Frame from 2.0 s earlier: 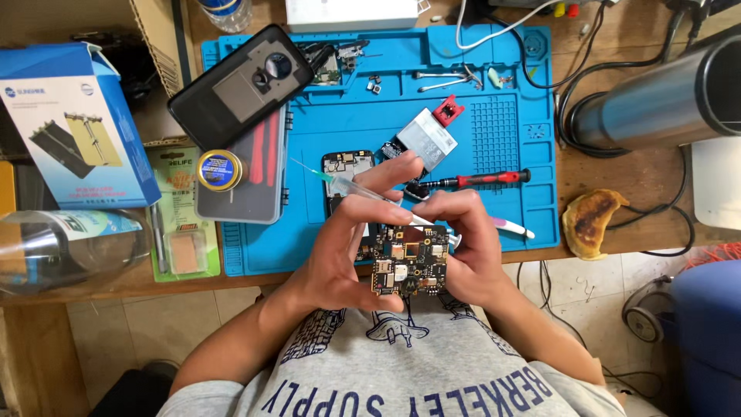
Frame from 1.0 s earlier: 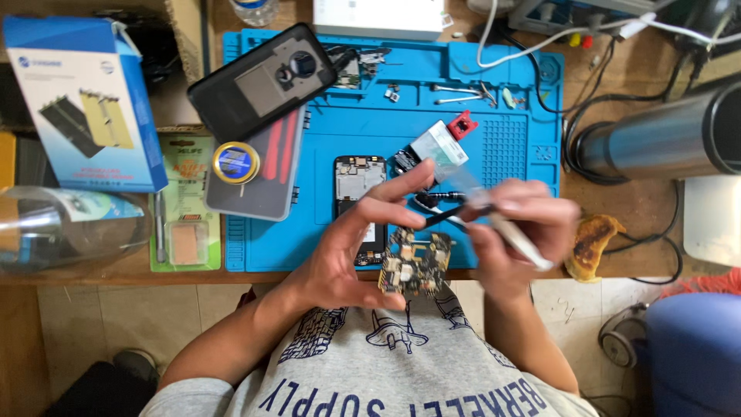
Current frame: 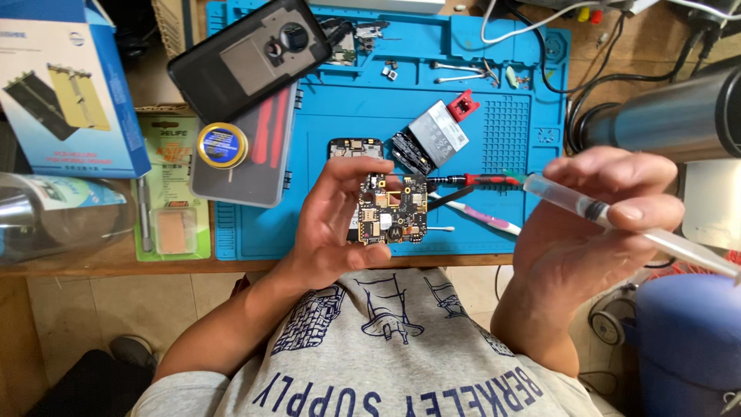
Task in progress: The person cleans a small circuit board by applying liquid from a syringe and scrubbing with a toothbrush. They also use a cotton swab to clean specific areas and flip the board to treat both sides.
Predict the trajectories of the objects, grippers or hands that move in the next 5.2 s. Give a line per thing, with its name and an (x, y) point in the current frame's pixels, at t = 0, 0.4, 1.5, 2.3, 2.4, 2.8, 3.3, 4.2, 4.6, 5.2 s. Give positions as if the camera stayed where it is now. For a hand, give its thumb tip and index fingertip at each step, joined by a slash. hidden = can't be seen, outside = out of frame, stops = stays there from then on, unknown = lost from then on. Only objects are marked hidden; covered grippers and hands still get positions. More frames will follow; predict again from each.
small black circuit board: (393, 210) (407, 216) (412, 235) (412, 237) (412, 237) (388, 225) (357, 210) (382, 225) (380, 226) (394, 232)
clear syringe with green needle hub: (619, 222) (632, 192) (589, 192) (594, 187) (594, 188) (639, 192) (480, 143) (421, 97) stops
pink and white toothbrush: (480, 217) (480, 217) (480, 217) (480, 217) (480, 217) (480, 217) (480, 217) (479, 217) (502, 228) (482, 243)
left hand: (381, 251)/(380, 170) (400, 259)/(398, 181) (405, 276)/(402, 200) (403, 278)/(400, 201) (403, 279)/(400, 202) (380, 266)/(370, 186) (354, 253)/(332, 173) (379, 266)/(368, 186) (372, 264)/(367, 184) (388, 274)/(380, 196)
right hand: (644, 237)/(612, 216) outside/(635, 222) (703, 177)/(588, 218) (699, 169)/(587, 211) (700, 177)/(586, 218) (705, 190)/(615, 202) (515, 145)/(510, 146) (483, 227)/(492, 220) (513, 245)/(528, 245) (504, 244)/(489, 248)

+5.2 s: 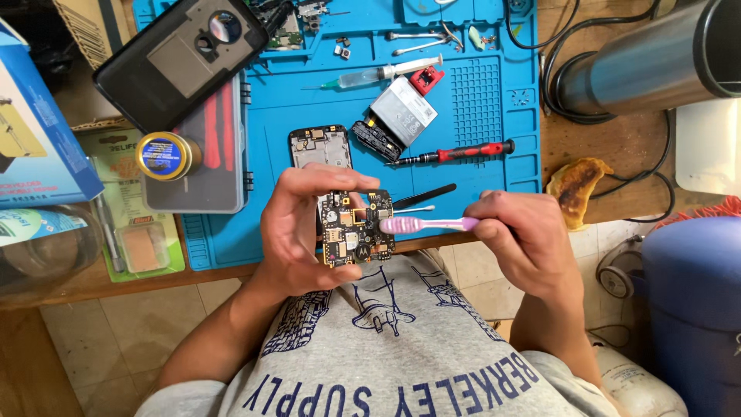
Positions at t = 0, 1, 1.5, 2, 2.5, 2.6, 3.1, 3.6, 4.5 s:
pink and white toothbrush: (457, 224) (441, 216) (443, 218) (443, 207) (439, 225) (441, 212) (446, 227) (442, 219) (446, 216)
left hand: (355, 271)/(339, 190) (352, 277)/(337, 192) (355, 279)/(340, 193) (357, 284)/(342, 191) (362, 292)/(345, 193) (362, 288)/(344, 193) (365, 292)/(348, 198) (368, 287)/(349, 197) (368, 285)/(348, 195)
right hand: (479, 222)/(468, 227) (459, 211)/(453, 216) (462, 215)/(455, 217) (454, 208)/(450, 202) (455, 220)/(448, 220) (455, 214)/(449, 209) (462, 227)/(454, 222) (454, 223)/(451, 214) (458, 221)/(459, 213)

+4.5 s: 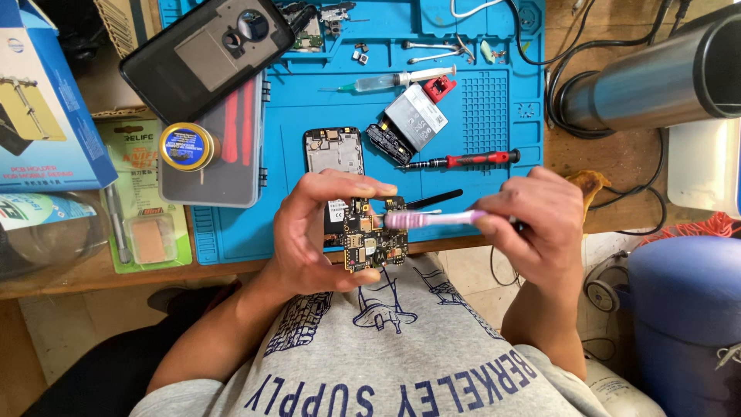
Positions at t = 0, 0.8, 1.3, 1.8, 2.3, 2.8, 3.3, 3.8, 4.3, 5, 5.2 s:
small black circuit board: (375, 233) (376, 233) (367, 226) (364, 224) (369, 220) (380, 233) (384, 233) (378, 223) (374, 216) (375, 204) (372, 205)
pink and white toothbrush: (463, 217) (469, 209) (504, 160) (495, 145) (479, 141) stops
left hand: (385, 281)/(370, 193) (383, 281)/(368, 193) (369, 269)/(349, 190) (366, 269)/(343, 188) (371, 265)/(346, 186) (380, 279)/(360, 198) (382, 278)/(379, 194) (387, 263)/(366, 191) (383, 259)/(362, 183) (387, 243)/(363, 172) (384, 242)/(361, 172)
right hand: (471, 223)/(470, 216) (476, 216)/(469, 209) (504, 169)/(511, 164) (493, 164)/(507, 138) (426, 239)/(437, 187) (396, 273)/(412, 189) (399, 282)/(418, 192) (400, 249)/(411, 219) (450, 279)/(480, 185) (460, 171)/(476, 146) (461, 175)/(480, 143)

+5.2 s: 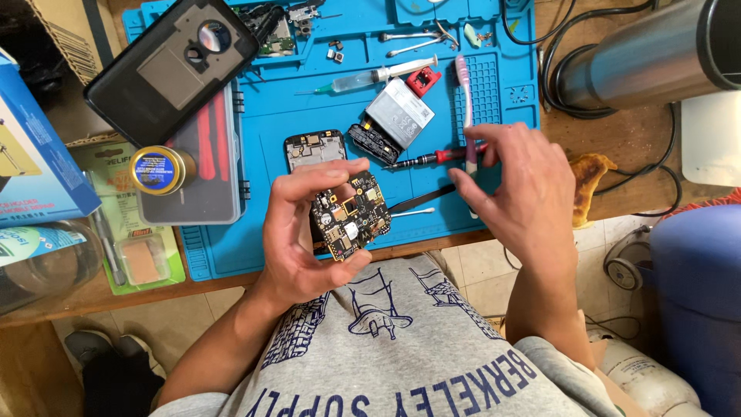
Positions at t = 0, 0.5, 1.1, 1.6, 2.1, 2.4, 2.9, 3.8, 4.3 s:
small black circuit board: (351, 215) (342, 231) (335, 245) (339, 243) (331, 239) (364, 252) (362, 254) (348, 253) (346, 258)
clear syringe with green needle hub: (377, 74) (377, 74) (372, 89) (443, 99) (497, 137) (465, 166) (410, 195) (478, 261) (481, 277)
pink and white toothbrush: (469, 136) (487, 132) (473, 142) stops
left hand: (367, 253)/(337, 183) (352, 271)/(330, 194) (334, 286)/(332, 204) (337, 282)/(336, 202) (332, 283)/(324, 196) (365, 298)/(367, 210) (363, 296)/(363, 212) (342, 298)/(352, 215) (338, 304)/(350, 217)
right hand: (454, 171)/(471, 135) (440, 137)/(454, 116) (399, 91)/(403, 83) (483, 90)/(478, 80) (545, 144)/(534, 126) (509, 173)/(496, 157) (443, 205)/(442, 173) (631, 293)/(506, 263) (642, 255)/(498, 276)

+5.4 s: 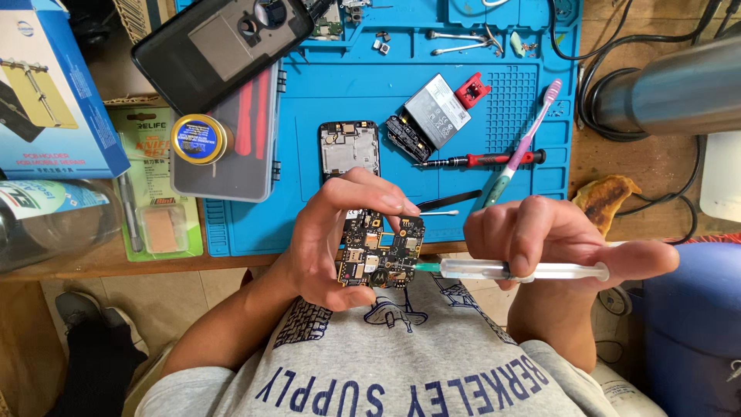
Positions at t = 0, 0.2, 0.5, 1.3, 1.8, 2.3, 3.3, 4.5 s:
small black circuit board: (380, 249) (380, 249) (382, 248) (393, 239) (391, 239) (388, 232) (387, 238) (389, 241)
clear syringe with green needle hub: (512, 270) (524, 261) (556, 244) (538, 247) (544, 241) (537, 260) (508, 271) (502, 271)
left hand: (368, 294)/(385, 209) (367, 293)/(385, 209) (367, 292)/(385, 209) (390, 287)/(388, 204) (384, 292)/(385, 201) (383, 285)/(383, 192) (388, 292)/(380, 196) (387, 297)/(382, 200)
right hand: (670, 255)/(519, 270) (697, 253)/(538, 264) (735, 245)/(569, 246) (711, 217)/(554, 250) (714, 213)/(557, 241) (705, 220)/(545, 256) (677, 236)/(516, 272) (664, 232)/(510, 271)

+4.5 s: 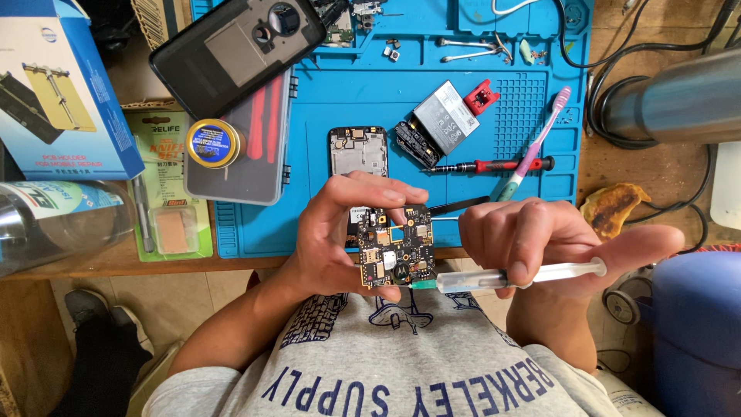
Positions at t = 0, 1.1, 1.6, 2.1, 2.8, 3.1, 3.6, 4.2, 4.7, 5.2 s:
small black circuit board: (396, 246) (395, 249) (389, 246) (388, 245) (379, 237) (364, 220) (361, 221) (367, 207) (387, 231) (396, 219)
clear syringe with green needle hub: (509, 277) (503, 278) (538, 275) (540, 275) (575, 262) (544, 194) (506, 140) (490, 139) stops
pink and white toothbrush: (534, 152) (534, 152) (534, 152) (534, 152) (534, 152) (534, 152) (534, 152) (526, 147) (466, 195) (476, 180)
left hand: (394, 301)/(390, 205) (392, 303)/(391, 207) (384, 302)/(385, 204) (382, 302)/(382, 203) (375, 292)/(371, 195) (371, 275)/(350, 179) (379, 281)/(354, 172) (399, 252)/(341, 170) (423, 269)/(366, 203) (407, 301)/(380, 184)
right hand: (674, 240)/(517, 277) (669, 241)/(512, 274) (724, 244)/(548, 277) (718, 244)/(544, 275) outside/(583, 263) (560, 191)/(543, 186) (470, 171)/(491, 132) (502, 182)/(533, 140) (432, 211)/(422, 198) (443, 203)/(433, 208)

